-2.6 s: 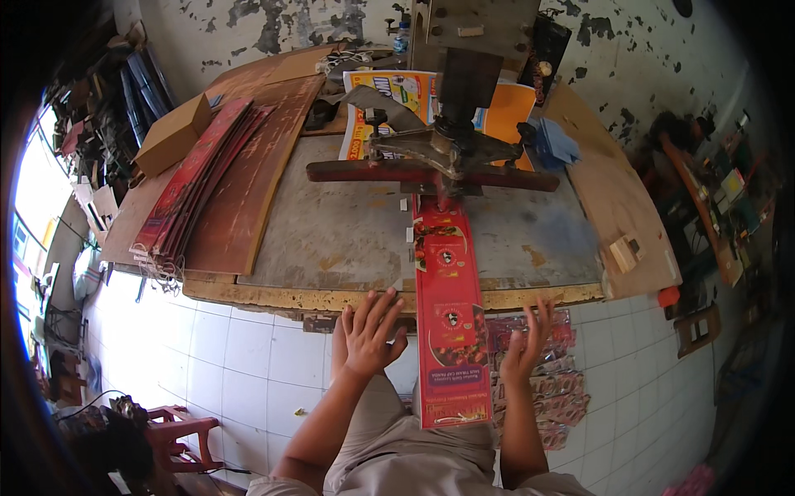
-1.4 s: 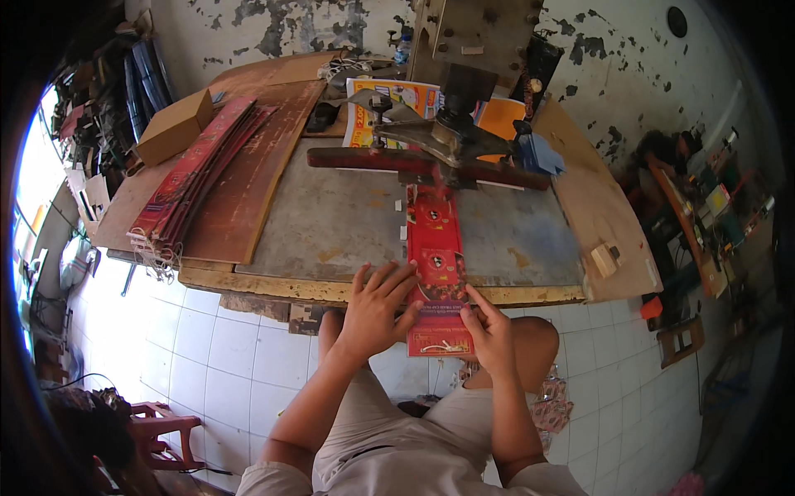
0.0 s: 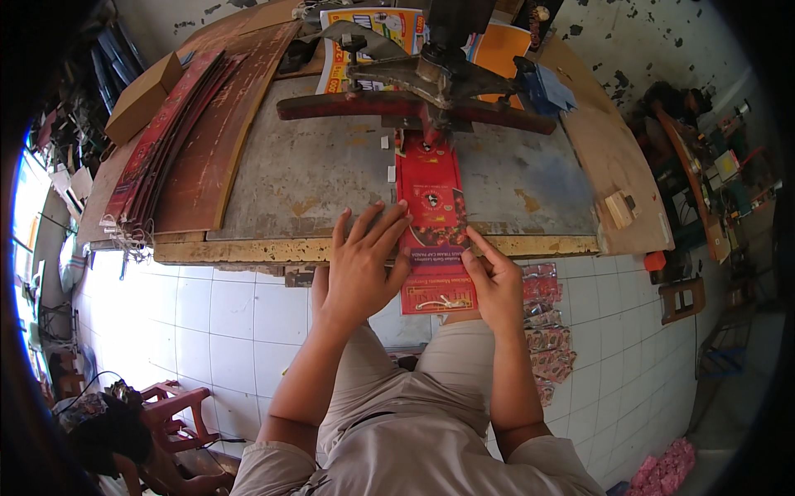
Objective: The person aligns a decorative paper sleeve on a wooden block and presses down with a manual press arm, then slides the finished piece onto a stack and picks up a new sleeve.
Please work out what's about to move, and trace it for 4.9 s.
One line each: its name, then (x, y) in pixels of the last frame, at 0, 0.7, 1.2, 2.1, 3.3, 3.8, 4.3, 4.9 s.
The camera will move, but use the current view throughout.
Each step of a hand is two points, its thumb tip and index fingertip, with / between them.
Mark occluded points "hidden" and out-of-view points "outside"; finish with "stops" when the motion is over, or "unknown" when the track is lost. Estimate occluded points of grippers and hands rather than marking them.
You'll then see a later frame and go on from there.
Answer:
wooden block with metal plate: (619, 207) (619, 207) (619, 207) (574, 196) (464, 229) stops
small clear plastic film: hidden hidden hidden hidden hidden hidden (609, 144) (462, 208)
left hand: (401, 251)/(408, 216) (398, 251)/(407, 216) (398, 251)/(407, 215) (388, 268)/(394, 235) stops

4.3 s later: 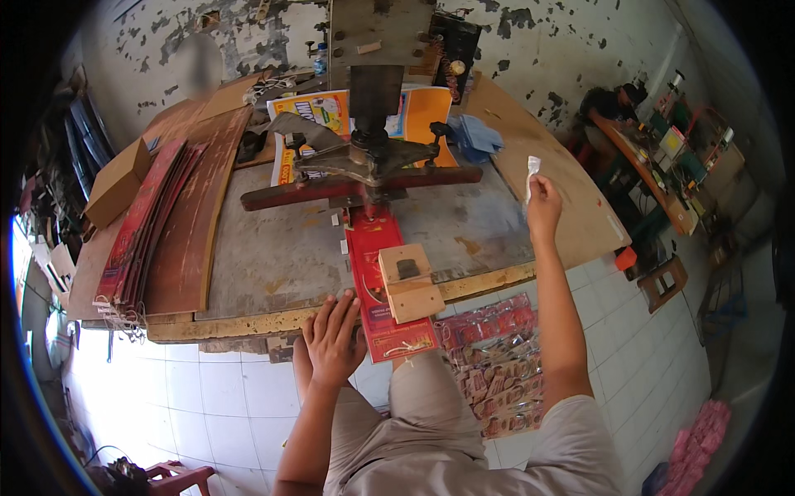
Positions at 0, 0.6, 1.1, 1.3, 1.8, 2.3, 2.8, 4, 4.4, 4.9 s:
wooden block with metal plate: (410, 281) (410, 281) (410, 281) (410, 281) (410, 281) (410, 281) (408, 285) (375, 242) (367, 225) (367, 226)
small clear plastic film: (533, 171) (403, 266) (404, 267) (404, 267) (406, 271) (406, 271) (406, 272) (373, 227) hidden hidden
right hand: (520, 181)/(519, 180) (414, 262)/(391, 233) (421, 265)/(402, 231) (422, 270)/(406, 232) (414, 286)/(403, 236) (411, 286)/(400, 239) (425, 305)/(421, 269) (382, 278)/(379, 252) (374, 255)/(373, 231) (375, 255)/(374, 230)

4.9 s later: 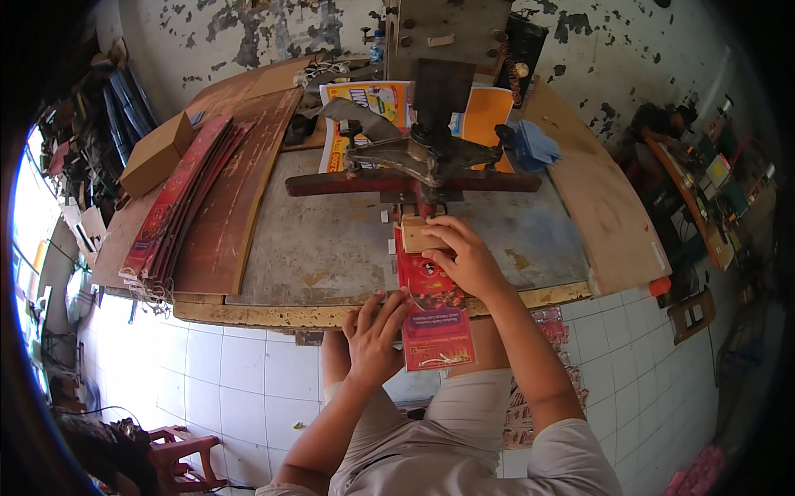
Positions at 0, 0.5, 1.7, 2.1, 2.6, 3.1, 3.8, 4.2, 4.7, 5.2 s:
long red printed paper sleeve: (431, 283) (431, 283) (431, 283) (431, 283) (431, 283) (431, 283) (410, 293) (406, 281) (421, 252) (423, 235)
wooden block with metal plate: (422, 227) (422, 227) (608, 252) stops
left hand: (413, 329)/(409, 300) (412, 332)/(410, 300) (394, 337)/(394, 311) (392, 338)/(392, 315) (393, 336)/(393, 315) (393, 341)/(395, 313) (384, 333)/(383, 303) (372, 232)/(372, 215) (384, 154)/(382, 148) (397, 145)/(395, 135)
right hand: (426, 256)/(427, 231) (428, 256)/(430, 232) (600, 260)/(609, 249) (530, 300)/(532, 278) (524, 311)/(530, 289) (496, 339)/(495, 310) (433, 370)/(441, 331) (435, 370)/(443, 331) (438, 376)/(440, 338) (446, 366)/(446, 327)

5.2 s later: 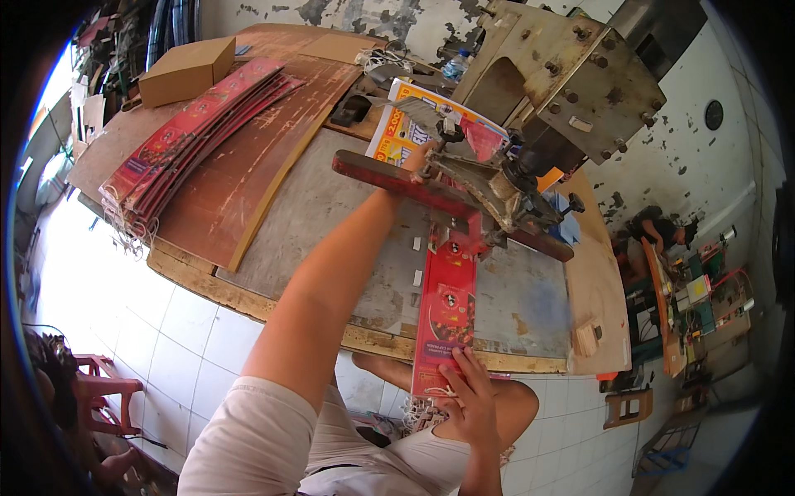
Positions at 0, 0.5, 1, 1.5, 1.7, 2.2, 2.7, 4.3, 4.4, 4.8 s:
long red printed paper sleeve: (450, 275) (452, 246) (445, 247) (447, 263) (450, 270) (449, 274) (448, 277) (452, 282) stops
wooden block with metal plate: (588, 336) (588, 336) (588, 336) (588, 336) (588, 336) (588, 336) (588, 336) (492, 324) stops
left hand: (435, 168)/(437, 157) (439, 158)/(442, 143) (407, 196)/(416, 176) (410, 318)/(419, 280) (420, 331)/(427, 296) (418, 334)/(422, 302) (416, 335)/(422, 301) (404, 356)/(423, 326) stops
right hand: (429, 405)/(440, 368) (436, 366)/(443, 333) (432, 340)/(441, 307) (432, 334)/(441, 304) (433, 337)/(441, 305) (430, 341)/(441, 309) (427, 343)/(441, 310) (480, 361)/(488, 339) (484, 357)/(493, 335) (526, 320)/(531, 302)

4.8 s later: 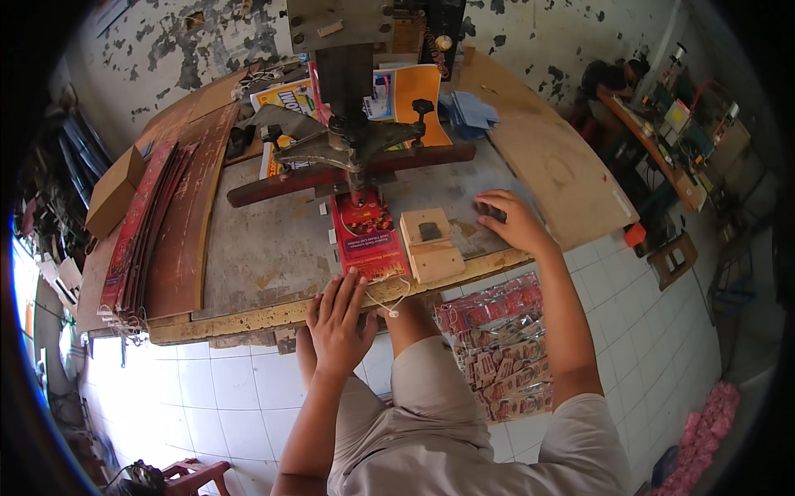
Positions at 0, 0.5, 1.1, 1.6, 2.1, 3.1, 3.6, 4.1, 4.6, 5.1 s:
small clear plastic film: hidden hidden hidden hidden (475, 223) (555, 166) (426, 227) stops
right hand: (480, 222)/(476, 203) (489, 185)/(490, 183) (486, 213)/(490, 201) (467, 217)/(477, 206) (469, 229)/(481, 219) (565, 168)/(564, 163) (427, 229)/(411, 193) (451, 233)/(434, 192) (436, 240)/(424, 190) (433, 243)/(418, 194)

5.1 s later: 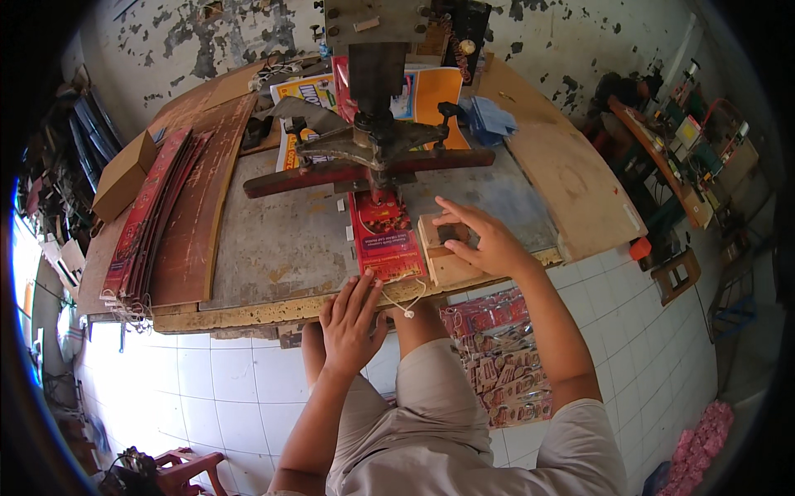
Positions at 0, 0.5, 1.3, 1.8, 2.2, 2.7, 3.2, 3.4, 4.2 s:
wooden block with metal plate: (448, 248) (448, 248) (453, 247) (400, 257) (378, 215) stops
small clear plastic film: (447, 232) (447, 233) (455, 233) (401, 240) (377, 198) hidden hidden hidden hidden
right hand: (450, 246)/(439, 196) (451, 243)/(439, 197) (462, 289)/(457, 260) (417, 300)/(406, 266) (386, 246)/(377, 224) (386, 244)/(378, 221) (386, 243)/(383, 216) stops

